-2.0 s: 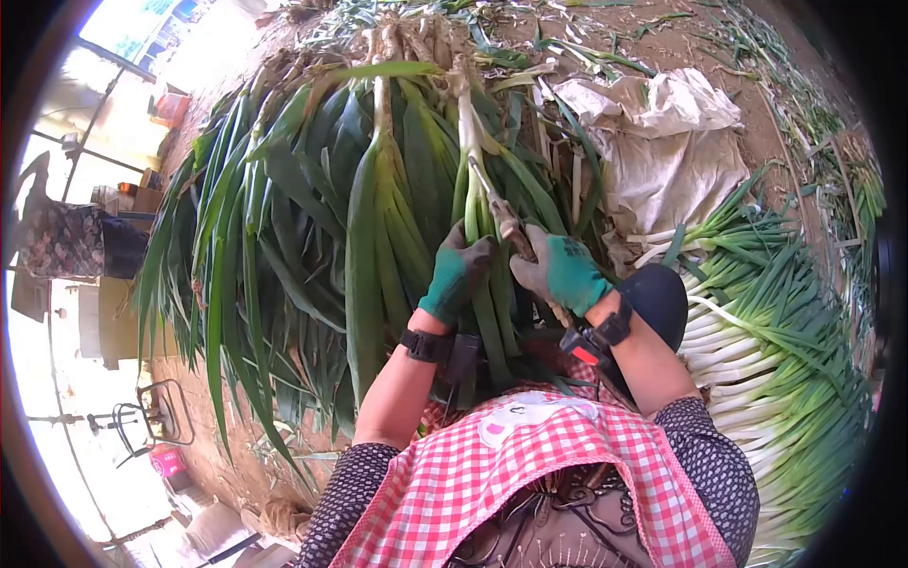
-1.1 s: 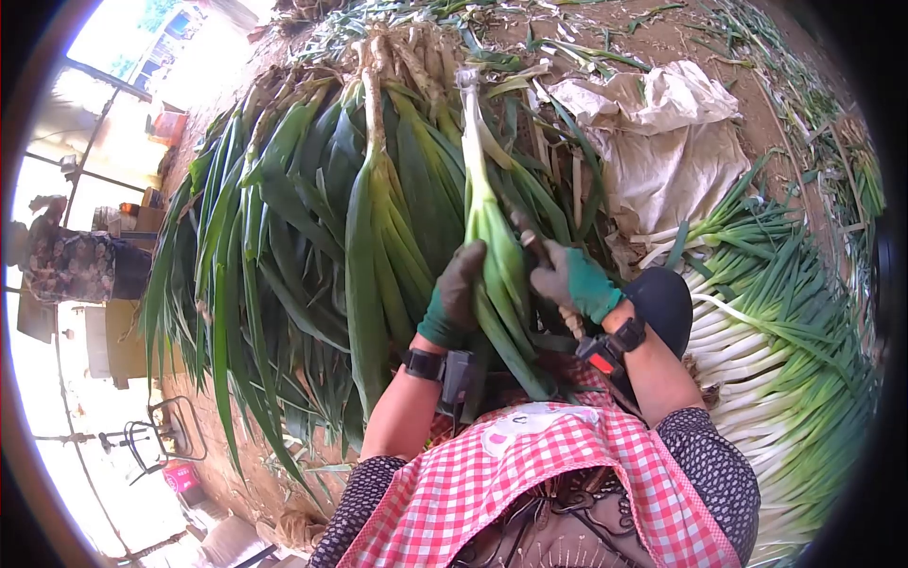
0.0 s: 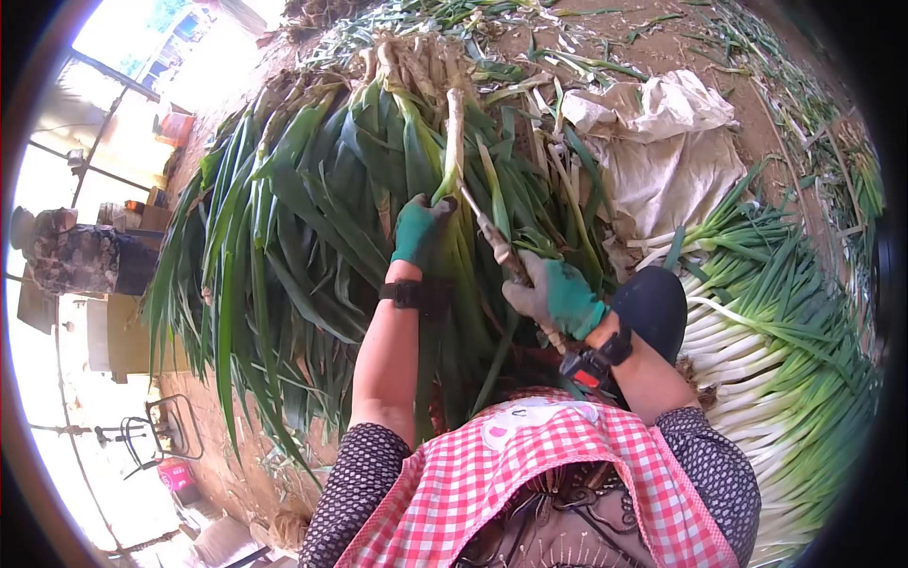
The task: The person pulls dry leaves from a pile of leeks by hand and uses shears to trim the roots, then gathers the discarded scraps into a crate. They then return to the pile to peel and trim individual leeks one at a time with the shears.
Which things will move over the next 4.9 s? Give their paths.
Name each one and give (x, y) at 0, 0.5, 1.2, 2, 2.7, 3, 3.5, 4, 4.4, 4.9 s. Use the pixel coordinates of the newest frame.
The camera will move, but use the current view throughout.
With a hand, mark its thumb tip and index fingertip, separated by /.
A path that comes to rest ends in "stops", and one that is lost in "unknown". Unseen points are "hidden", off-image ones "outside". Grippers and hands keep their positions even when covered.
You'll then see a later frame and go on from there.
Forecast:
metal trimming tool with hose: (502, 251) (483, 272) (473, 195) (578, 228) (494, 241) (492, 237) (452, 159) (455, 185) (469, 182) (562, 191)
broad-leaved leek: (450, 227) (451, 227) (457, 232) (527, 215) hidden hidden hidden hidden hidden hidden
leek: hidden hidden hidden (418, 135) (463, 206) (465, 219) (462, 205) (466, 206) (463, 219) hidden
left hand: (451, 200)/(443, 208) (427, 193)/(427, 204) (429, 192)/(437, 207) (455, 147)/(420, 130) (454, 217)/(460, 218) (443, 219)/(454, 229) (440, 224)/(447, 227) (489, 229)/(458, 211) (487, 246)/(470, 227) (483, 154)/(454, 146)
right hand: (510, 287)/(521, 272) (498, 307)/(511, 291) (473, 211)/(487, 207) (568, 235)/(577, 244) (512, 274)/(523, 257) (507, 272)/(517, 254) (454, 175)/(465, 165) (463, 208)/(475, 190) (474, 200)/(486, 187) (563, 215)/(575, 214)

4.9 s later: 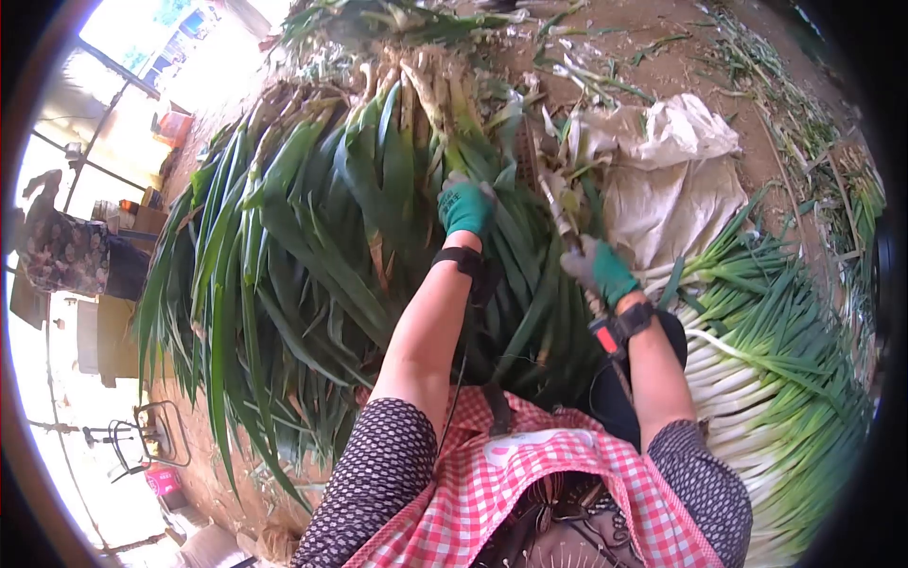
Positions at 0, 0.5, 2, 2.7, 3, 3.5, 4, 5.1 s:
metal trimming tool with hose: (566, 231) (548, 259) (506, 242) (530, 270) (574, 255) (561, 251) (538, 247) (513, 283)
leek: (460, 170) (483, 213) (491, 249) (490, 244) (541, 230) hidden hidden hidden
leek: hidden hidden hidden hidden hidden hidden (370, 205) (450, 251)
leek with curved stem: hidden hidden hidden hidden hidden hidden (449, 180) (416, 220)
left hand: (485, 188)/(455, 177) (494, 234)/(472, 226) (510, 297)/(499, 291) (492, 290)/(493, 276) (546, 285)/(539, 267) (362, 165)/(348, 160) (376, 182)/(366, 195) (462, 270)/(453, 268)
right hand: (567, 257)/(578, 254) (547, 280)/(558, 276) (507, 266)/(525, 251) (529, 291)/(543, 280) (567, 276)/(582, 266) (562, 279)/(574, 277) (536, 266)/(547, 261) (510, 306)/(517, 298)

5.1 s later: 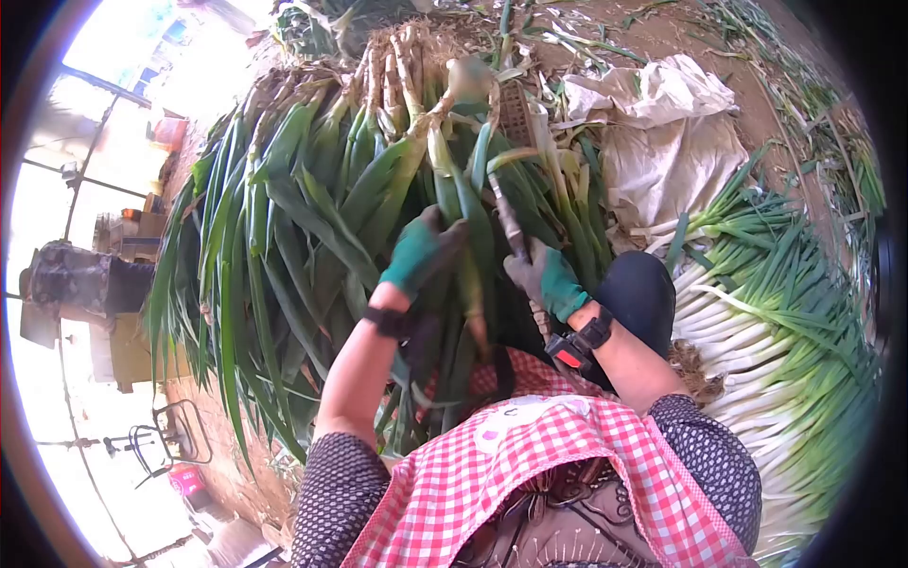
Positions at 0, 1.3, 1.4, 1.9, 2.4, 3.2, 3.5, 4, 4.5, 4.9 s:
metal trimming tool with hose: (514, 234) (521, 236) (521, 210) (523, 179) (546, 163) (504, 240) (492, 175) (489, 169) (497, 191) (482, 165)
leek: (448, 206) (487, 217) (490, 209) (489, 204) (516, 185) hidden hidden hidden hidden hidden
leek with curved stem: (400, 170) (400, 170) (400, 170) (400, 170) (400, 170) (473, 194) (469, 203) (477, 204) stops
left hand: (461, 223)/(453, 223) (481, 236)/(482, 227) (481, 235)/(482, 226) (473, 235)/(477, 226) (521, 185)/(521, 172) (458, 200)/(465, 212) (455, 211)/(466, 220) (425, 221)/(454, 222) (409, 236)/(440, 232) (416, 239)/(450, 237)
right hand: (512, 256)/(519, 250) (521, 262)/(535, 262) (519, 235)/(530, 241) (518, 200)/(531, 201) (537, 184)/(552, 191) (510, 273)/(527, 261) (494, 197)/(505, 196) (493, 189)/(506, 182) (505, 215)/(517, 202) (483, 182)/(501, 170)

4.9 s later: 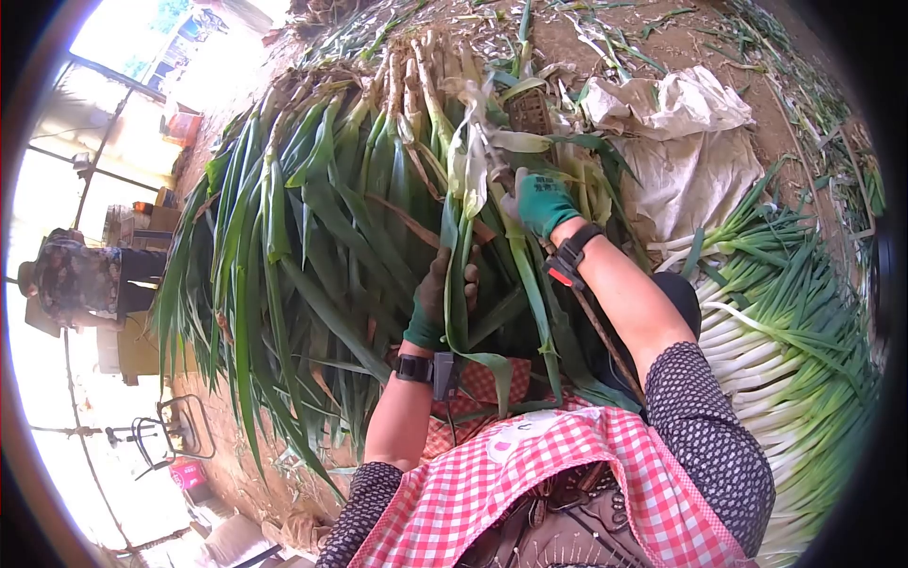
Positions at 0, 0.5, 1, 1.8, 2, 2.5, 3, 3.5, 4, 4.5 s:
metal trimming tool with hose: (505, 177) (533, 185) (547, 199) (534, 208) (521, 228) (509, 249) (474, 188) (477, 186) (565, 212) (530, 219)
leek: (443, 132) (443, 132) (461, 156) (488, 203) (487, 212) (471, 246) (472, 248) (474, 245) (566, 219) (566, 219)
left hand: (438, 252)/(473, 251) (543, 259)/(543, 250) (479, 182)/(441, 170) (497, 239)/(488, 224) (510, 240)/(505, 229) (492, 267)/(497, 256) (491, 273)/(500, 269) (493, 268)/(507, 271) (445, 153)/(418, 133) (450, 241)/(404, 221)
right hand: (507, 195)/(524, 183) (540, 215)/(554, 200) (555, 231)/(567, 220) (536, 236)/(551, 224) (523, 252)/(535, 237) (520, 280)/(529, 265) (472, 205)/(488, 197) (481, 207)/(496, 196) (566, 234)/(579, 226) (535, 247)/(549, 236)

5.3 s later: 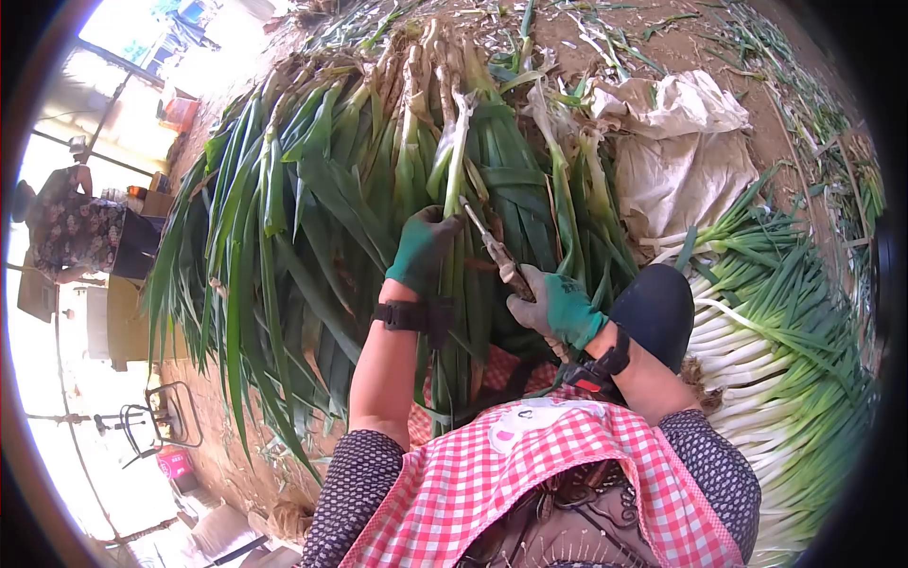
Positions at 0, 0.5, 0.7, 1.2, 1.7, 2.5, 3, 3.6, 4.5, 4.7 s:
metal trimming tool with hose: (504, 261) (503, 202) (506, 234) (501, 163) (514, 171) (502, 256) (480, 177) (481, 177) (551, 192) (496, 218)
slender leek: (451, 220) (457, 226) (461, 225) (461, 231) (461, 228) (560, 207) hidden hidden hidden hidden
leek: hidden (462, 156) (462, 156) (462, 156) (462, 156) (465, 198) (463, 200) (459, 198) (575, 182) (575, 182)
thick leek: (409, 163) (409, 163) (409, 163) (409, 163) (409, 163) (409, 163) (409, 163) (409, 163) (405, 155) (427, 170)
left hand: (460, 217)/(462, 216) (468, 233)/(465, 232) (470, 234)/(461, 231) (472, 237)/(462, 230) (466, 232)/(470, 233) (455, 216)/(462, 226) (449, 215)/(455, 229) (447, 217)/(461, 226) (431, 179)/(405, 168) (432, 195)/(408, 183)
right hand: (514, 300)/(521, 285) (505, 227)/(521, 217) (512, 262)/(527, 249) (503, 181)/(513, 177) (519, 196)/(534, 188) (515, 288)/(524, 270) (481, 197)/(497, 186) (483, 205)/(503, 193) (552, 223)/(565, 219) (506, 248)/(522, 238)

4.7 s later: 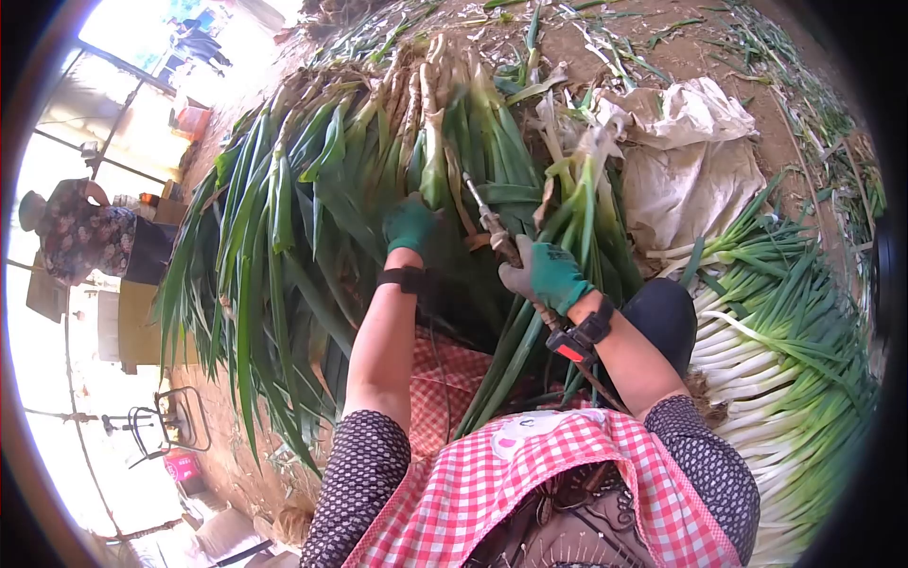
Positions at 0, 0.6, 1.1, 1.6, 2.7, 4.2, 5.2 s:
metal trimming tool with hose: (498, 236) (463, 246) (474, 235) (511, 247) (443, 136) (555, 218) (489, 255)
thick leek: (431, 187) (430, 206) (439, 209) (464, 227) (460, 224) hidden hidden
leek: hidden hidden hidden hidden hidden (396, 184) (443, 205)
left hand: (437, 212)/(413, 200) (445, 225)/(428, 221) (436, 240)/(442, 222) (460, 233)/(477, 231) (438, 241)/(469, 241) (388, 180)/(369, 174) (449, 229)/(448, 216)
right hand: (508, 266)/(524, 255) (476, 281)/(487, 264) (481, 264)/(494, 251) (517, 276)/(534, 263) (449, 162)/(462, 158) (544, 223)/(550, 225) (495, 283)/(507, 271)

